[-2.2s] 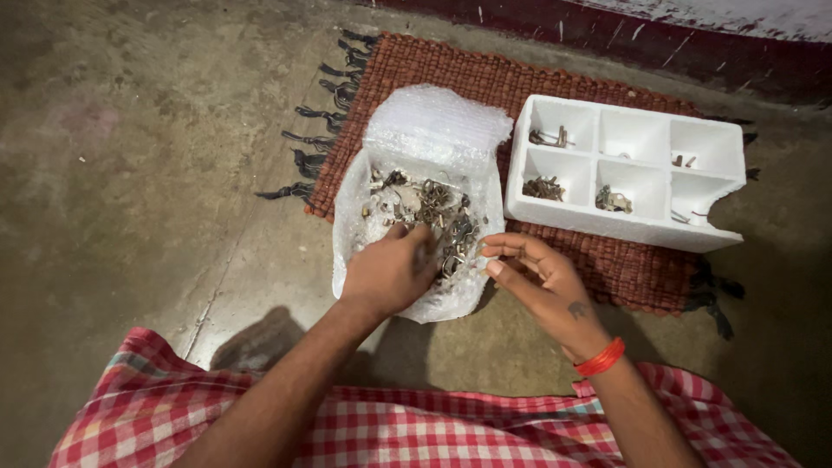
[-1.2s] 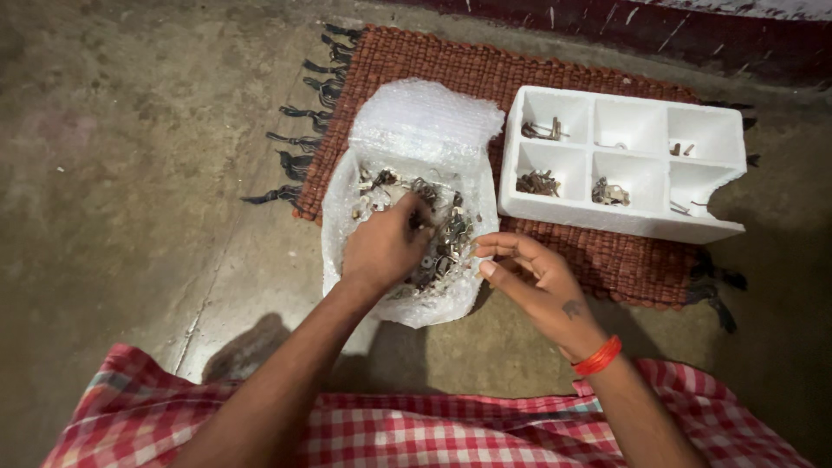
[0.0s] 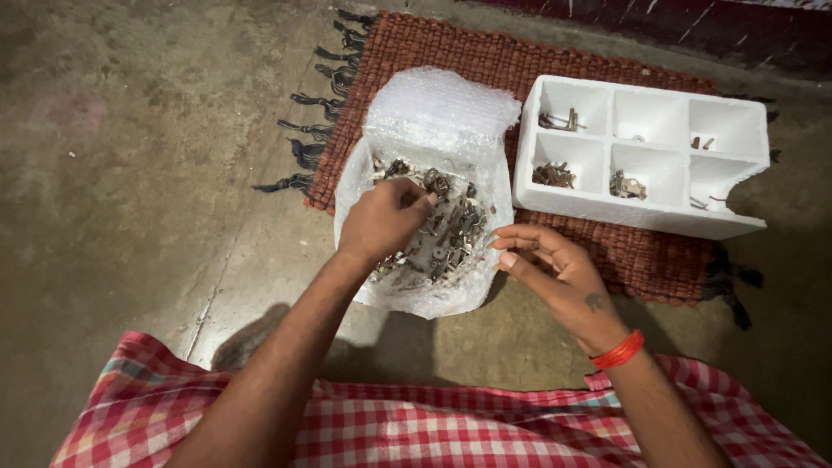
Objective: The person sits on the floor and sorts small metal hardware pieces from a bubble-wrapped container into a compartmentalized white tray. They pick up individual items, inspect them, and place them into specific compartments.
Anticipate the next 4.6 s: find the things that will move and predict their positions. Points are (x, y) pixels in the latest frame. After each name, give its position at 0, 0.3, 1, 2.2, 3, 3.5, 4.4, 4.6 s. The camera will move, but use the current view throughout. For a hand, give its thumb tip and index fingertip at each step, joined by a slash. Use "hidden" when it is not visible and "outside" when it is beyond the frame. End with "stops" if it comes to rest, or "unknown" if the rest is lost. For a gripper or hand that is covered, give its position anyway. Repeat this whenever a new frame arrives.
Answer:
left hand: (435, 198)/(421, 201) (439, 208)/(429, 216) (504, 232)/(497, 253) (519, 230)/(526, 242) (507, 219)/(508, 230) (517, 232)/(508, 247) (512, 230)/(505, 254) (510, 223)/(504, 263)
right hand: (505, 262)/(497, 236) (505, 261)/(496, 235) (499, 260)/(501, 225) (532, 246)/(531, 225) (536, 233)/(532, 229) (536, 240)/(523, 241) stops

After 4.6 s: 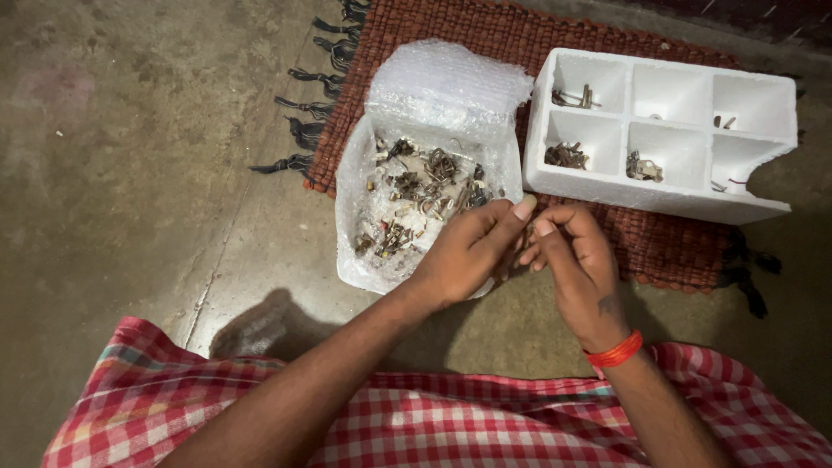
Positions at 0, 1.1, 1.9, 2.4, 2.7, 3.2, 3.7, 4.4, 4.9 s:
small metal screw: hidden hidden (540, 221) (546, 237) (546, 232) (543, 234) (534, 229) (525, 231) (524, 227)
left hand: (524, 209)/(517, 250) (525, 214)/(519, 244) (529, 214)/(521, 238) (539, 248)/(544, 232) (537, 246)/(541, 227) (538, 244)/(537, 227) (533, 241)/(526, 225) (531, 240)/(524, 221) (525, 237)/(524, 215)
right hand: (544, 227)/(533, 227) (546, 225)/(534, 225) (553, 223)/(542, 221) (593, 210)/(576, 227) (594, 211)/(577, 218) (568, 215)/(542, 233) (546, 220)/(534, 233) (544, 223)/(535, 238) (540, 228)/(532, 232)

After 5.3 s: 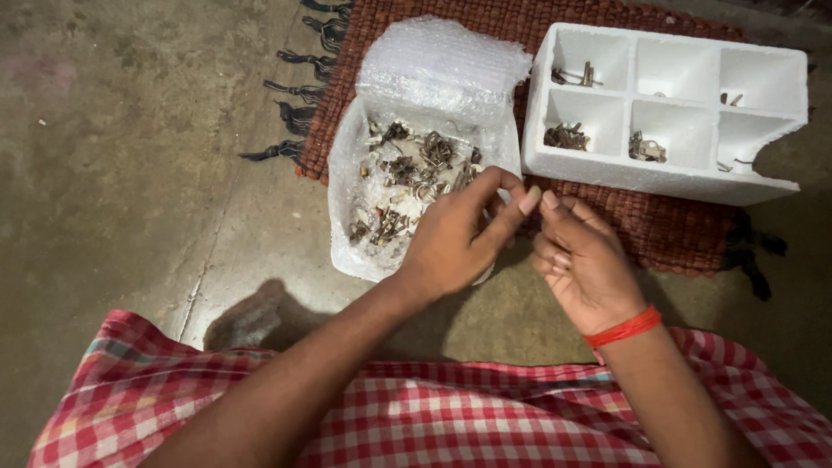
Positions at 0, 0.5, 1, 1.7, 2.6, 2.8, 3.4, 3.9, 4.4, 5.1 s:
small metal screw: hidden hidden hidden hidden hidden (574, 199) (595, 183) (626, 180) (725, 157) (663, 153)
left hand: (524, 207)/(516, 203) (516, 205)/(504, 217) (519, 200)/(506, 222) (518, 202)/(523, 227) (530, 198)/(526, 187) (494, 165)/(486, 166) (498, 168)/(486, 195) (497, 173)/(487, 198) stops
right hand: (551, 200)/(545, 209) (546, 202)/(528, 231) (539, 210)/(522, 226) (531, 218)/(528, 228) (619, 173)/(533, 185) (679, 157)/(565, 153) (632, 176)/(587, 141) (645, 177)/(611, 151) (828, 179)/(754, 129) (819, 146)/(680, 132)

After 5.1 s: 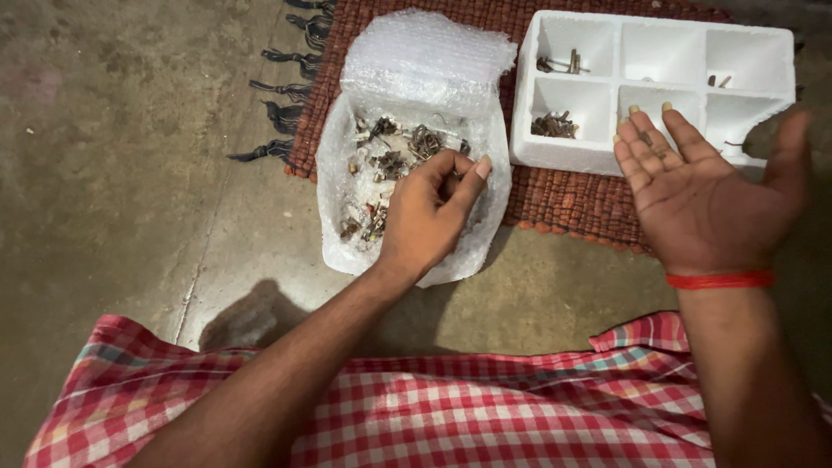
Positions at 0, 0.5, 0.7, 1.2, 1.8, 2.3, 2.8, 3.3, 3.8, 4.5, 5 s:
left hand: (484, 168)/(474, 192) (486, 168)/(476, 191) (486, 168)/(476, 189) (491, 169)/(478, 192) (489, 171)/(478, 195) (487, 174)/(475, 198) (480, 193)/(474, 212) (487, 192)/(480, 213) stops
right hand: (797, 123)/(665, 115) (792, 136)/(779, 105) (819, 160)/(816, 134) (761, 152)/(775, 126) (816, 151)/(805, 132) outside outside outside outside outside outside

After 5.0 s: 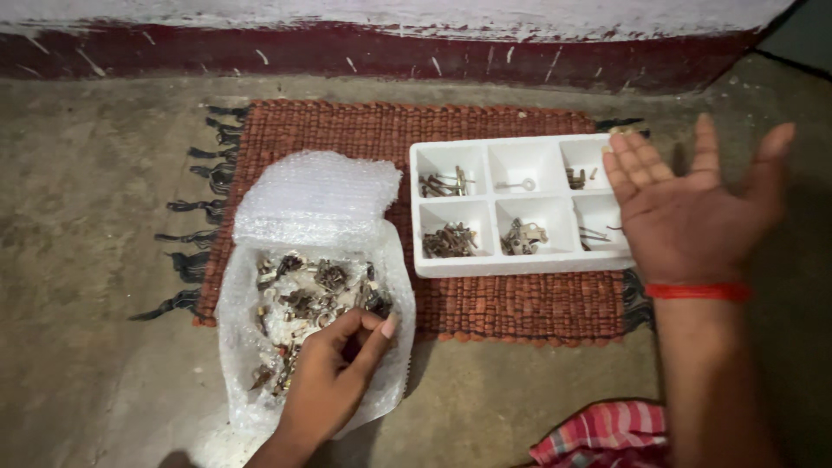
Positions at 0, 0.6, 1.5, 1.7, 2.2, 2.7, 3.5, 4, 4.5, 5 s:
left hand: (391, 327)/(388, 346) (328, 341)/(319, 313) (287, 334)/(281, 299) (287, 333)/(285, 298) (324, 390)/(325, 380) (310, 404)/(303, 371) (306, 399)/(306, 385) (314, 395)/(309, 374) (307, 397)/(307, 391) (303, 395)/(305, 380)
right hand: (788, 133)/(699, 108) (372, 335)/(357, 300) (388, 352)/(364, 348) (391, 352)/(380, 357) (397, 363)/(384, 372) (399, 368)/(385, 373) (358, 436)/(360, 433) (354, 438)/(362, 428) (356, 437)/(368, 423) (362, 437)/(363, 422)

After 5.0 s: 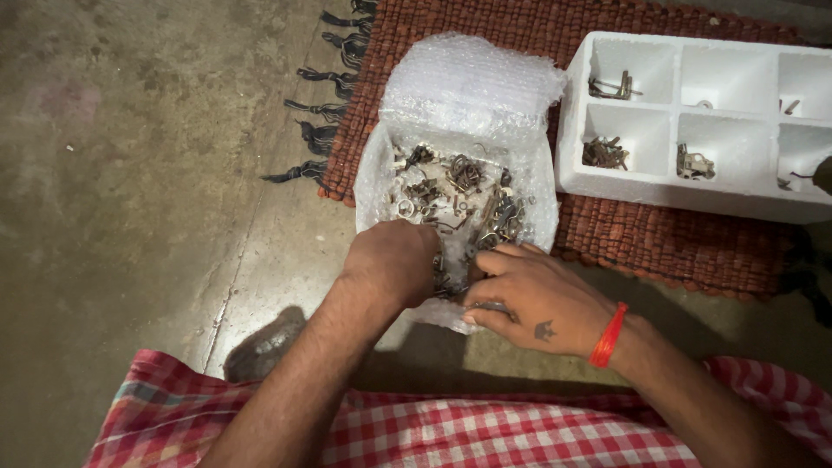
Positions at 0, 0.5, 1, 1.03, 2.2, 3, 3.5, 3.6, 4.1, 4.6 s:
left hand: (413, 273)/(415, 260) (413, 277)/(414, 262) (415, 266)/(407, 254) (415, 265)/(406, 254) (424, 244)/(432, 243) (429, 244)/(431, 245) (427, 226)/(442, 210) (416, 237)/(424, 230) (429, 320)/(428, 318) (448, 363)/(448, 356)
right hand: (474, 322)/(472, 310) (468, 323)/(466, 286) (470, 317)/(449, 291) (469, 317)/(450, 291) (472, 316)/(453, 300) (477, 315)/(454, 302) (511, 239)/(496, 213) (504, 245)/(487, 211) (499, 274)/(496, 243) (494, 284)/(492, 262)

